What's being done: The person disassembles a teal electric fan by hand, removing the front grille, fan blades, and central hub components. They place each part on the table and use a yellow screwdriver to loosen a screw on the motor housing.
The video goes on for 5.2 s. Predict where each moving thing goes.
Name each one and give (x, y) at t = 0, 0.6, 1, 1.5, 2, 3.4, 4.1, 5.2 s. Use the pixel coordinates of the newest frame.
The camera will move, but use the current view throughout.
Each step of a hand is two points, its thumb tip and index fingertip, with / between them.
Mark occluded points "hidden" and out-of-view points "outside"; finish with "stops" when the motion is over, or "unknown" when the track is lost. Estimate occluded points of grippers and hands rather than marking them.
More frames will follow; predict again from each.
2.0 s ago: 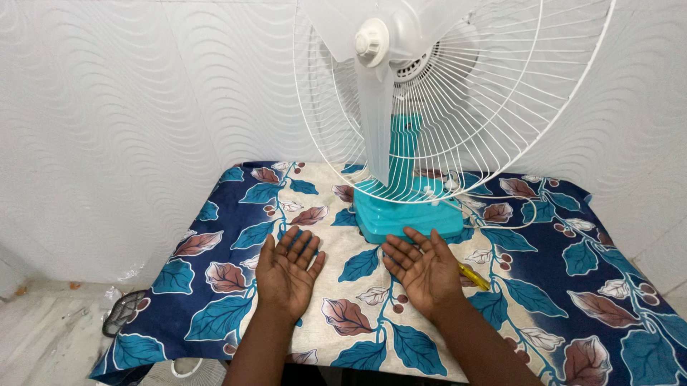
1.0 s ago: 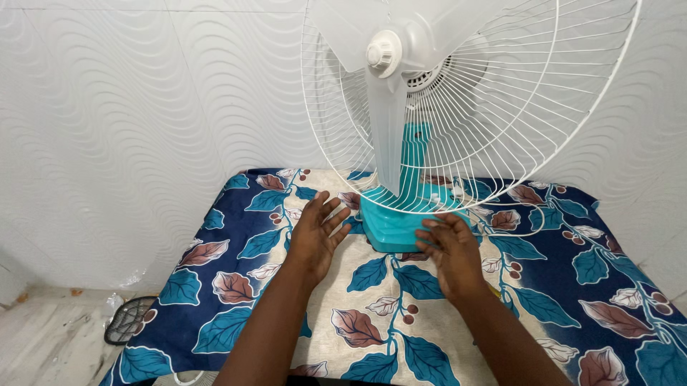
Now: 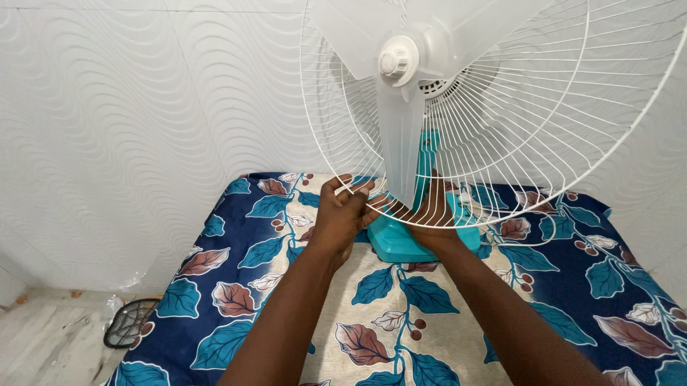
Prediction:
teal table fan with white wire grille: (428, 139) (434, 139) (422, 123) (382, 173) (381, 192) (377, 191) (377, 198) (377, 198)
translucent three-blade fan propeller: (404, 62) (413, 71) (359, 70) (300, 150) (317, 167) (307, 178) stops
white round blade lock nut: (396, 61) (409, 72) (352, 72) (297, 153) (313, 165) (303, 180) stops
left hand: (363, 191)/(348, 177) (374, 204)/(354, 175) (391, 209)/(367, 190) (412, 230)/(400, 231) (421, 247)/(432, 248) (319, 262)/(279, 222) (315, 261)/(277, 220) (310, 253)/(272, 223)
right hand: (390, 207)/(429, 167) (386, 209)/(409, 178) (406, 197)/(422, 161) (415, 214)/(409, 169) (436, 224)/(418, 183) (446, 209)/(445, 170) (344, 195)/(360, 158) (347, 232)/(356, 185)

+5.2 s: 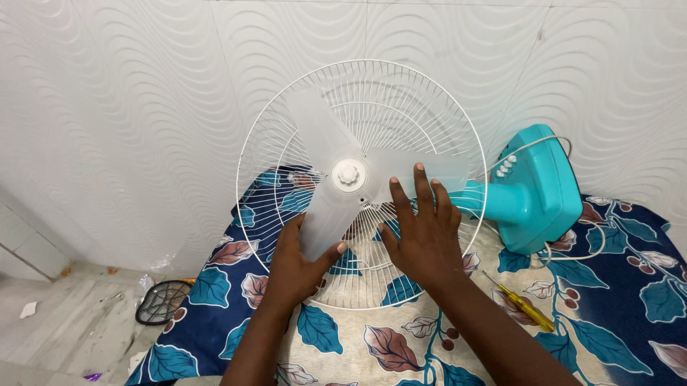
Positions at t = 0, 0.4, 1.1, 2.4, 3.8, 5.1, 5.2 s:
translucent three-blade fan propeller: (349, 176) (348, 175) (353, 179) (354, 181) (360, 182) stops
left hand: (347, 247)/(308, 215) (343, 248)/(305, 215) (351, 257)/(312, 220) (348, 245)/(314, 216) (375, 177)/(343, 191) (369, 195)/(341, 182) (368, 195)/(343, 179)
right hand: (382, 228)/(395, 181) (386, 221)/(406, 175) (392, 219)/(418, 168) (393, 211)/(406, 157) (409, 206)/(410, 164) (402, 210)/(411, 160) (396, 212)/(412, 159)

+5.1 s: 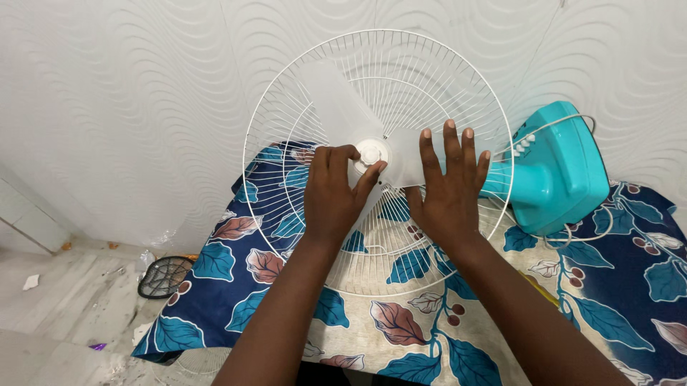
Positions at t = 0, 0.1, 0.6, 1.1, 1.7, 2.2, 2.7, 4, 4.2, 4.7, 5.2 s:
left hand: (382, 166)/(353, 154) (381, 167)/(355, 151) (356, 192)/(340, 162) (347, 192)/(333, 165) (346, 195)/(331, 167) stops
right hand: (413, 184)/(425, 132) (407, 186)/(427, 131) (404, 190)/(420, 134) (365, 176)/(375, 140) (363, 171)/(367, 143) (362, 174)/(371, 148) (361, 175)/(369, 144) (355, 179)/(379, 154) (358, 183)/(375, 148) (366, 178)/(373, 149) (372, 177)/(375, 151)

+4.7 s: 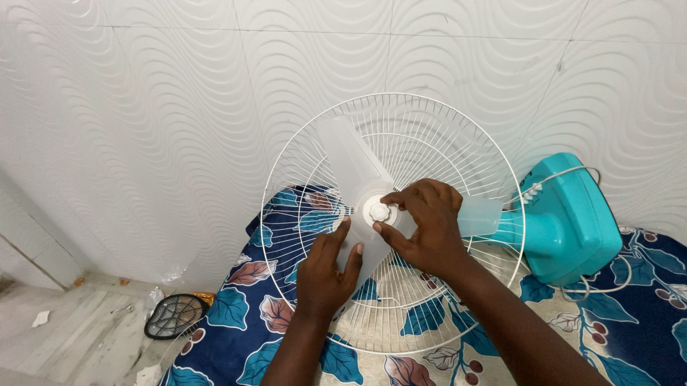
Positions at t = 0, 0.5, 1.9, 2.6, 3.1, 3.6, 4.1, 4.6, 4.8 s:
white round blade lock nut: (379, 211) (378, 211) (379, 212) (379, 212) (379, 213) (380, 214) (393, 227) (405, 232) (407, 232)
left hand: (361, 247)/(346, 218) (360, 246)/(346, 219) (360, 246)/(346, 217) (361, 246)/(346, 219) (360, 247)/(347, 218) (360, 246)/(347, 219) (359, 246)/(344, 219) (353, 240)/(348, 240) (347, 236)/(347, 253)
right hand: (379, 228)/(385, 200) (385, 227)/(388, 202) (376, 239)/(390, 203) (378, 239)/(392, 202) (377, 238)/(386, 197) (377, 233)/(392, 206) (394, 245)/(407, 225) (403, 252)/(419, 236) (403, 252)/(419, 235)

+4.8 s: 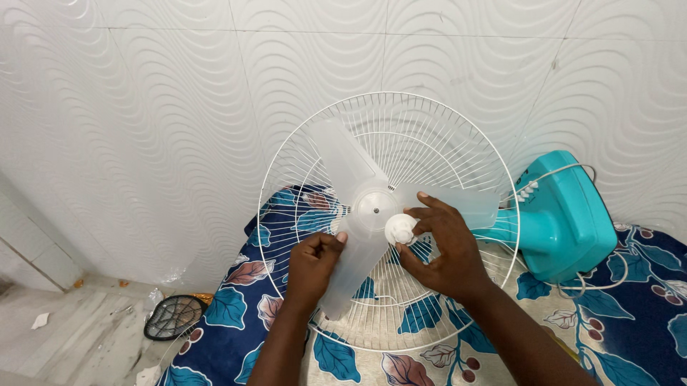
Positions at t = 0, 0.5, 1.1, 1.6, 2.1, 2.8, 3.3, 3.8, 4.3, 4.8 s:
white round blade lock nut: (401, 229) (402, 246) (411, 272) (413, 276) (412, 272) (415, 274) stops
left hand: (343, 234)/(343, 251) (341, 234)/(337, 261) (341, 235)/(337, 266) (339, 232)/(331, 261) (333, 243)/(329, 269) (330, 243)/(332, 267) (325, 241)/(335, 258) (322, 238)/(334, 255) (326, 242)/(333, 260) (321, 240)/(334, 253)
right hand: (398, 250)/(414, 232) (401, 259)/(398, 230) (409, 284)/(408, 263) (410, 288)/(411, 273) stops

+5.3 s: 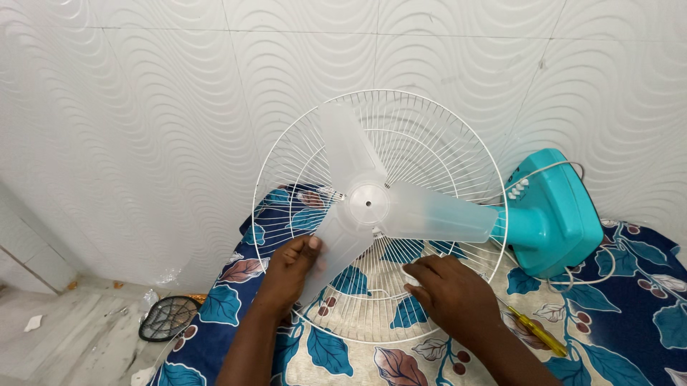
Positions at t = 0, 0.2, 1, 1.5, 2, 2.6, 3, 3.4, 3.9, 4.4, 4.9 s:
translucent three-blade fan propeller: (368, 203) (347, 195) (369, 211) (367, 209) (374, 226) stops
white round blade lock nut: (410, 277) (411, 276) (411, 274) (437, 270) (449, 265) (439, 263) (488, 269) (541, 285) (579, 307) (605, 322) (617, 323)
left hand: (315, 238)/(328, 253) (307, 237)/(323, 251) (317, 240)/(327, 256) (318, 240)/(327, 260) (331, 248)/(320, 228) (426, 267)/(420, 249) (477, 272)/(478, 256) (529, 286)/(526, 271) (570, 308)/(565, 292) (594, 332)/(593, 310) (593, 334)/(584, 311)
right hand: (409, 290)/(408, 268) (410, 289)/(409, 268) (410, 289)/(413, 271) (431, 288)/(444, 257) (452, 286)/(452, 266) (437, 285)/(438, 261) (487, 293)/(487, 270) (539, 308)/(545, 283) (577, 328)/(591, 300) (602, 342)/(615, 316) (612, 338)/(634, 320)

